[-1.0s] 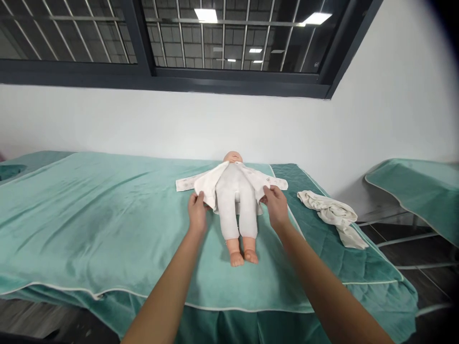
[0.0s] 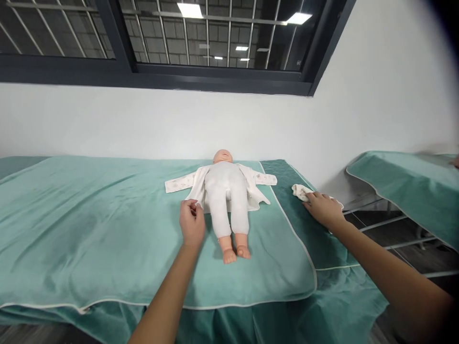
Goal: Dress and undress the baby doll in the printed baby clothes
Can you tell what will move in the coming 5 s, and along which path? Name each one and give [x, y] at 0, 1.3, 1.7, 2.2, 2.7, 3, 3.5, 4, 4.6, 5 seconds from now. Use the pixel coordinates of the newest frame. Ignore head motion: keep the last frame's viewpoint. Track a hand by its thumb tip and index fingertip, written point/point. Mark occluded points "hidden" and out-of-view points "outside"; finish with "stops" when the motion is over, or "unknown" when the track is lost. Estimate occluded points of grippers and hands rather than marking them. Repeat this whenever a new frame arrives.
printed baby pants: [313, 198] [277, 241] hidden hidden outside outside [260, 311] [237, 277] [246, 276] [239, 248]
left hand: [199, 204]/[198, 202] [249, 233]/[245, 204] [214, 171]/[206, 159] [257, 206]/[252, 201] [267, 268]/[268, 231] [250, 220]/[253, 204] [240, 221]/[243, 201] [247, 229]/[246, 228] [254, 248]/[252, 238] [243, 221]/[241, 211]
right hand: [304, 202]/[306, 198] [273, 209]/[254, 181] [306, 222]/[310, 210] [301, 186]/[285, 206] [282, 190]/[259, 197] [254, 266]/[239, 252] [264, 201]/[241, 201] [247, 240]/[242, 234] [257, 243]/[249, 231] [259, 223]/[255, 218]

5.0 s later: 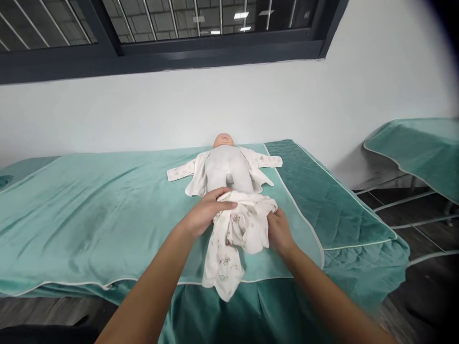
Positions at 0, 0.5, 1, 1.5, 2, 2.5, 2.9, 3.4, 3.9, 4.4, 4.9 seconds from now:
printed baby pants: [235, 232] [238, 210] [232, 209] [226, 207] [230, 200] [231, 204] [230, 203] [230, 201] stops
left hand: [240, 205]/[239, 196] [238, 180]/[239, 175] [230, 180]/[230, 172] [222, 182]/[221, 177] [220, 179]/[220, 182] [218, 178]/[220, 181] [224, 182]/[222, 181] [217, 177]/[221, 181] [227, 186]/[224, 181] [219, 182]/[218, 177] [225, 186]/[223, 181]
right hand: [260, 207]/[256, 202] [259, 185]/[254, 184] [254, 184]/[252, 180] [221, 186]/[228, 184] [230, 174]/[233, 174] [227, 184]/[224, 180] [228, 179]/[229, 175] [229, 182]/[223, 175] [228, 177]/[227, 176] [227, 187]/[220, 181] [230, 181]/[228, 178]

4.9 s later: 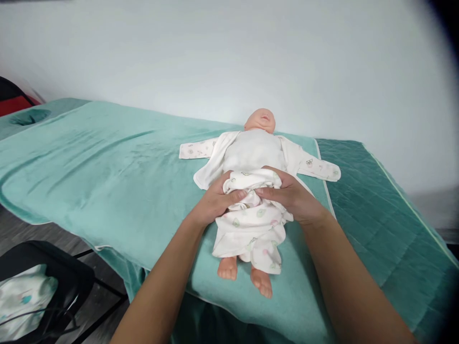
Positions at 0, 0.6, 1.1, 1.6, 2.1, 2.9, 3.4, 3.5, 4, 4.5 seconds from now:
printed baby pants: [251, 218] [247, 222] [247, 220] [247, 221] [248, 221] [251, 222] [266, 225] [262, 225] [262, 258] [249, 276]
left hand: [247, 193]/[244, 181] [244, 194]/[240, 182] [242, 186]/[240, 178] [241, 188]/[239, 179] [241, 192]/[240, 180] [242, 193]/[242, 183] [267, 223]/[262, 200] [258, 209]/[255, 193] [246, 241]/[250, 233] [223, 292]/[217, 265]
right hand: [256, 190]/[253, 182] [242, 209]/[233, 191] [246, 196]/[232, 181] [248, 219]/[231, 184] [257, 218]/[236, 184] [260, 225]/[237, 193] [263, 193]/[258, 187] [257, 196]/[252, 190] [251, 214]/[242, 214] [247, 235]/[244, 230]

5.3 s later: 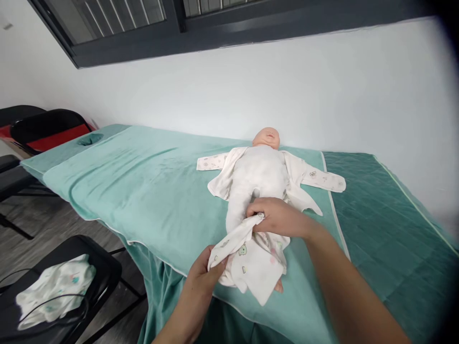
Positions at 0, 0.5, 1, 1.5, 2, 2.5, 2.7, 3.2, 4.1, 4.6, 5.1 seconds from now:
printed baby pants: [251, 254] [251, 253] [246, 245] [245, 242] [248, 234] [251, 228] [250, 229] stops
left hand: [228, 255]/[231, 254] [228, 256]/[224, 250] [215, 216]/[221, 212] [217, 217]/[211, 214] [223, 217]/[225, 223] [220, 207]/[221, 209] [220, 210]/[221, 213] [213, 178]/[212, 178] [198, 181]/[198, 172] [203, 179]/[205, 174] [203, 179]/[206, 176]
right hand: [252, 228]/[251, 225] [253, 226]/[251, 224] [247, 232]/[257, 225] [255, 231]/[252, 223] [254, 219]/[253, 219] [256, 202]/[258, 203] [254, 204]/[255, 204] [269, 180]/[262, 183] [295, 183]/[302, 183] [294, 184]/[296, 187] [312, 179]/[318, 179]

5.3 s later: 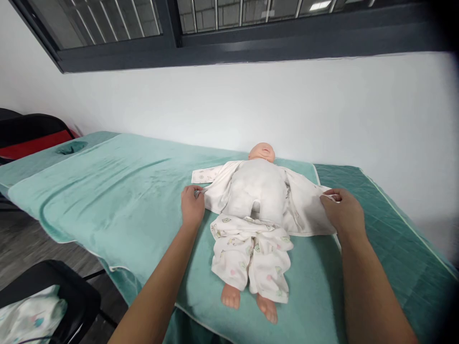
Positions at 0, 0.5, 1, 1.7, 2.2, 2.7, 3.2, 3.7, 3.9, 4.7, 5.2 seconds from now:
printed baby pants: [252, 254] [252, 254] [252, 254] [252, 254] [249, 251] [248, 254] [248, 243] [249, 238] [249, 240] [249, 234] [250, 235]
left hand: [200, 194]/[203, 191] [214, 202]/[222, 203] [225, 211]/[227, 216] [229, 211]/[220, 219] [228, 209]/[226, 212] [228, 227]/[227, 226] [223, 197]/[219, 201] [224, 196]/[220, 200] [224, 195]/[221, 199] [231, 185]/[227, 188] [230, 185]/[226, 188]
right hand: [324, 197]/[325, 195] [307, 193]/[304, 192] [286, 230]/[281, 227] [283, 231]/[284, 237] [286, 233]/[283, 232] [282, 238]/[283, 237] [288, 220]/[291, 224] [286, 196]/[289, 199] [282, 198]/[285, 203] [280, 209]/[282, 209] [283, 199]/[288, 203]

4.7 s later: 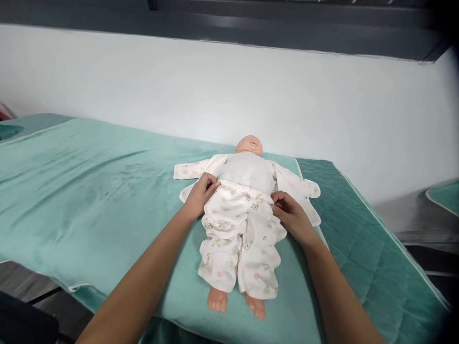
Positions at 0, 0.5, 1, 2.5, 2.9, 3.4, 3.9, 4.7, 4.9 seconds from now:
left hand: [220, 182]/[216, 185] [219, 181]/[214, 185] [221, 199]/[221, 190] unknown
right hand: [271, 205]/[273, 204] [274, 195]/[278, 199] [267, 210]/[271, 203] [270, 196]/[273, 189] [270, 190]/[267, 183] [272, 192]/[267, 182] [273, 200]/[275, 193] [272, 204]/[268, 202] [272, 206]/[267, 203]

